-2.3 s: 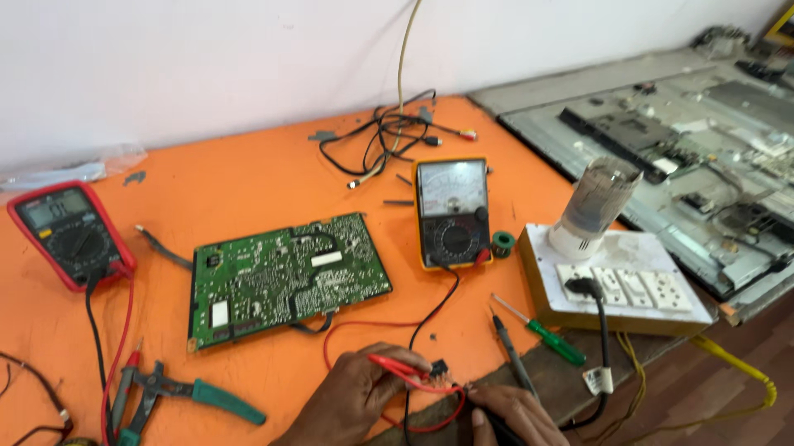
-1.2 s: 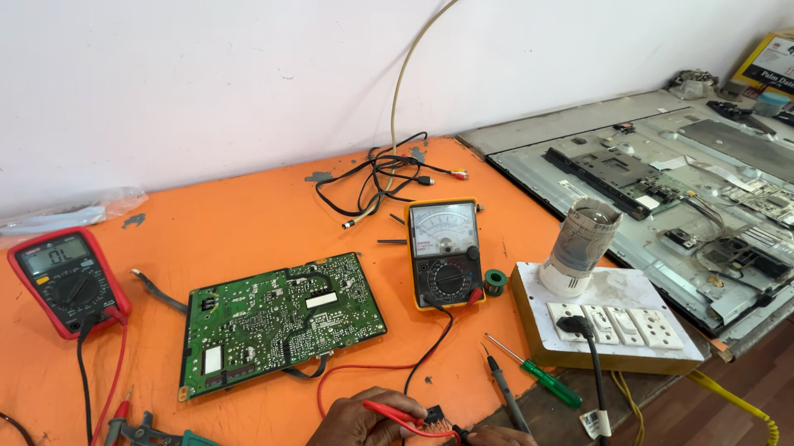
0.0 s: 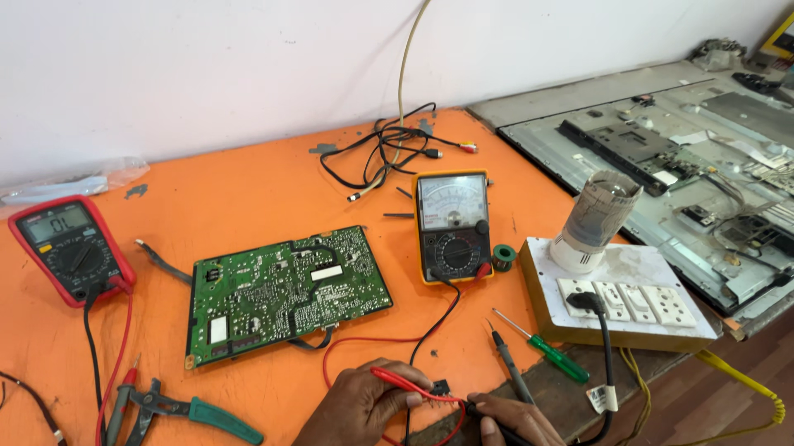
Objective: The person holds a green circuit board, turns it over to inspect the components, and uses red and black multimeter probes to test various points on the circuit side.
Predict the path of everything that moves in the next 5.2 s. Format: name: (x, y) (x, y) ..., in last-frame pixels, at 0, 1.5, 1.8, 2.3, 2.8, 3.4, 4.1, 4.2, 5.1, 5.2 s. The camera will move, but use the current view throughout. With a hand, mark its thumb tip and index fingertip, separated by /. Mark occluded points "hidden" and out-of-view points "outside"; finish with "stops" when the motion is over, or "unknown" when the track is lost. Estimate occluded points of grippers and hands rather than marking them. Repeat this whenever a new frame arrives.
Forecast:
left hand: (420, 398)/(423, 387) (422, 398)/(428, 392) (422, 403)/(424, 389) (423, 400)/(426, 385) (422, 399)/(428, 388) (430, 411)/(428, 389) stops

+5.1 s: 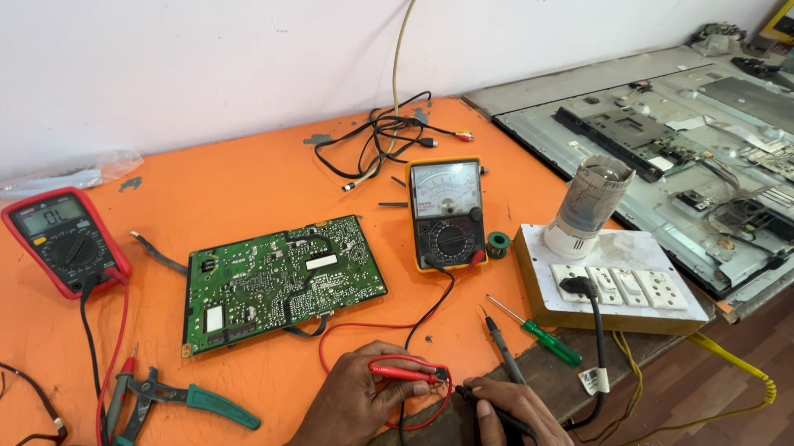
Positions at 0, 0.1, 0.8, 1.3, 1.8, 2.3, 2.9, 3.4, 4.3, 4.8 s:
red multimeter probe: (402, 373) (403, 375) (414, 361) (418, 375) (414, 370) (416, 370) (412, 370) (413, 367) (413, 370) (414, 373)
black multimeter probe: (495, 411) (496, 413) (491, 417) (493, 422) (489, 414) (491, 416) (485, 412) (489, 413) (461, 402) (463, 400)
right hand: (488, 396)/(482, 392) (485, 399)/(481, 394) (487, 404)/(480, 401) (489, 407)/(482, 403) (478, 400)/(473, 394) (486, 403)/(480, 398) (477, 398)/(474, 393) (482, 403)/(479, 397) (471, 397)/(472, 394) (476, 396)/(478, 394)

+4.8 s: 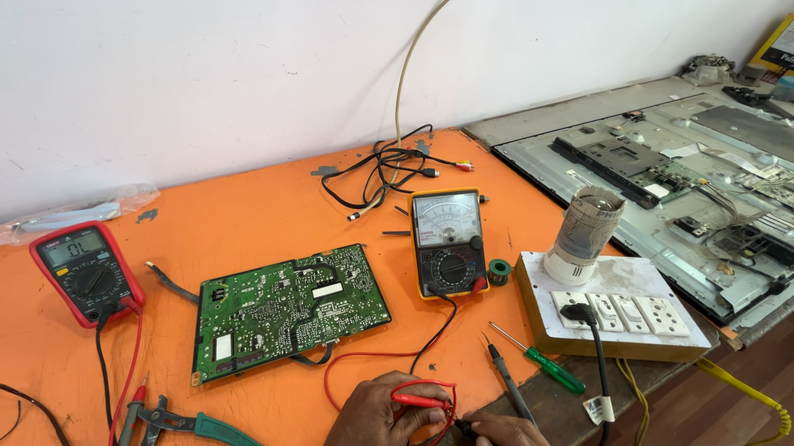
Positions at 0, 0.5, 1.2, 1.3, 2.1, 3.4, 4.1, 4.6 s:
red multimeter probe: (419, 400) (420, 402) (419, 401) (419, 400) (417, 404) (417, 386) (414, 390) (412, 382)
black multimeter probe: (469, 430) (469, 431) (469, 432) (468, 431) (469, 435) outside (462, 438) (465, 436)

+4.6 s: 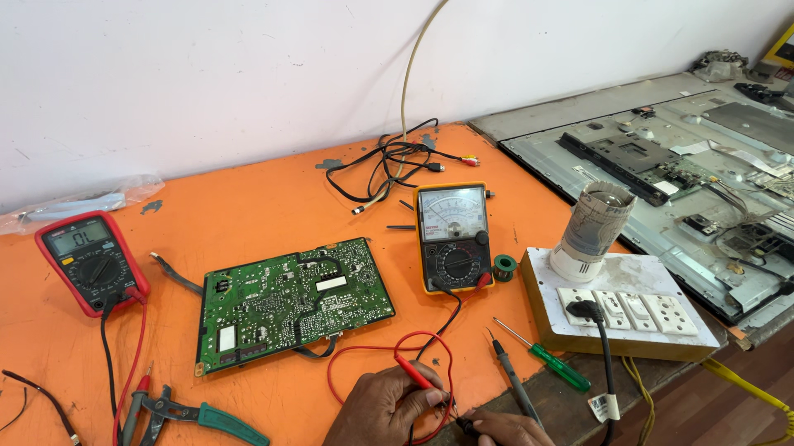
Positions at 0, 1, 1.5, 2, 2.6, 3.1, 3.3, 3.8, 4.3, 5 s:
green circuit board: (296, 304) (296, 304) (296, 304) (296, 304) (299, 299) (299, 296) (296, 281) (288, 264) stops
red multimeter probe: (417, 375) (415, 376) (420, 382) outside (390, 443) (390, 443) (390, 443) hidden hidden hidden
black multimeter probe: (470, 429) (494, 439) (479, 434) outside outside hidden hidden hidden hidden hidden
left hand: (438, 393)/(436, 392) (433, 394)/(432, 395) (439, 400)/(436, 395) (385, 440)/(392, 420) (183, 326)/(182, 295) (192, 328)/(201, 306) (179, 331)/(182, 295) (161, 332)/(156, 289) (152, 332)/(146, 290) (144, 329)/(142, 287)
right hand: (482, 422)/(485, 421) (487, 427)/(481, 423) (491, 421)/(491, 420) (473, 430)/(470, 419) (400, 355)/(397, 324) (367, 290)/(375, 255) (376, 285)/(384, 252) (374, 282)/(384, 234) (370, 282)/(388, 225) (364, 291)/(382, 227)

